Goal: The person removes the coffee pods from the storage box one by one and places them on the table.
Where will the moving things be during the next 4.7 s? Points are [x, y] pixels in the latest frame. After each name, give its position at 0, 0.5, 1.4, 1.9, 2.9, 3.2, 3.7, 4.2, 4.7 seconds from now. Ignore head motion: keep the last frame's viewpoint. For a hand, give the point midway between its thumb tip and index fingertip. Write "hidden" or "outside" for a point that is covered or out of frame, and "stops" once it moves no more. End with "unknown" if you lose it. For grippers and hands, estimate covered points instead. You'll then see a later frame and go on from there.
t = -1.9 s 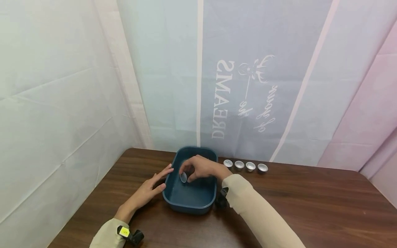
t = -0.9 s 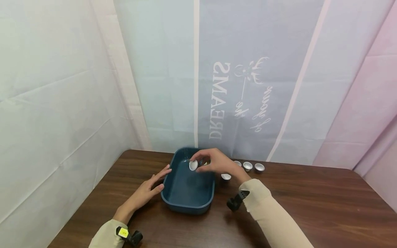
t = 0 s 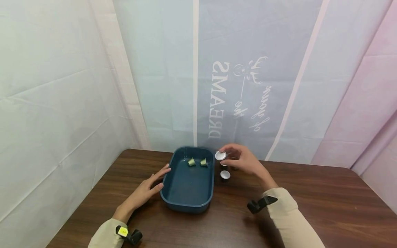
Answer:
green coffee pod with silver lid: [221, 156] [236, 158] [241, 174] [239, 177] stops
right hand: [224, 159] [239, 161] [244, 178] [242, 181] [242, 181] [242, 181] [243, 181] [248, 175] [239, 167]

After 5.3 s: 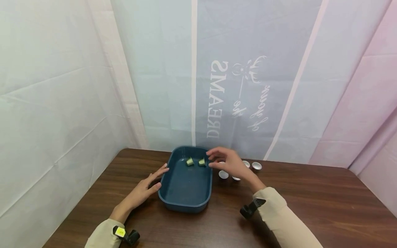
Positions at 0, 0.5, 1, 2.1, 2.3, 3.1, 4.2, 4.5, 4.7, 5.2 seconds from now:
green coffee pod with silver lid: [190, 162] [190, 162] [190, 162] [190, 162] [191, 163] [186, 171] [184, 175] [184, 175] [184, 174] [190, 162]
right hand: [211, 161] [199, 161] [191, 161] [191, 162] [192, 161] [189, 168] [184, 179] [185, 179] [185, 178] [190, 166]

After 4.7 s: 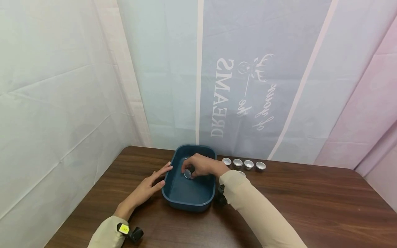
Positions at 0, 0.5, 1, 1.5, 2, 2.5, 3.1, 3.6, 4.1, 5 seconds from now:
green coffee pod with silver lid: [188, 173] [194, 161] [213, 153] [237, 156] [252, 166] [255, 174] [253, 178] stops
right hand: [188, 177] [194, 165] [214, 156] [238, 158] [253, 167] [257, 176] [254, 180] [255, 181] [256, 180] [260, 174]

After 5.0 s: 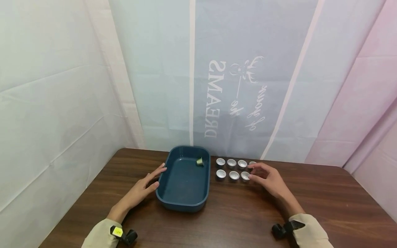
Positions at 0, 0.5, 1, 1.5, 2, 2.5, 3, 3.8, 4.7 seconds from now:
green coffee pod with silver lid: [200, 161] [200, 161] [200, 161] [200, 161] [200, 161] [199, 161] [196, 165] [191, 170] [188, 172]
right hand: [253, 173] [245, 169] [232, 160] [215, 161] [203, 162] [195, 162] [192, 164] [193, 172] [189, 176]

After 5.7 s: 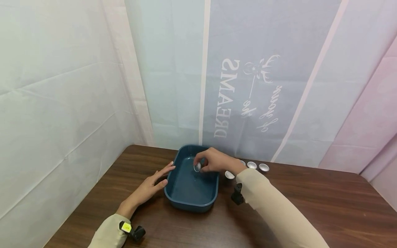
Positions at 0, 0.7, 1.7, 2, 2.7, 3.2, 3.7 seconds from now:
green coffee pod with silver lid: [198, 167] [213, 160] [237, 166] [248, 167] [269, 176] [271, 181] [268, 181]
right hand: [199, 170] [214, 163] [240, 169] [251, 171] [272, 180] [274, 185] [272, 185]

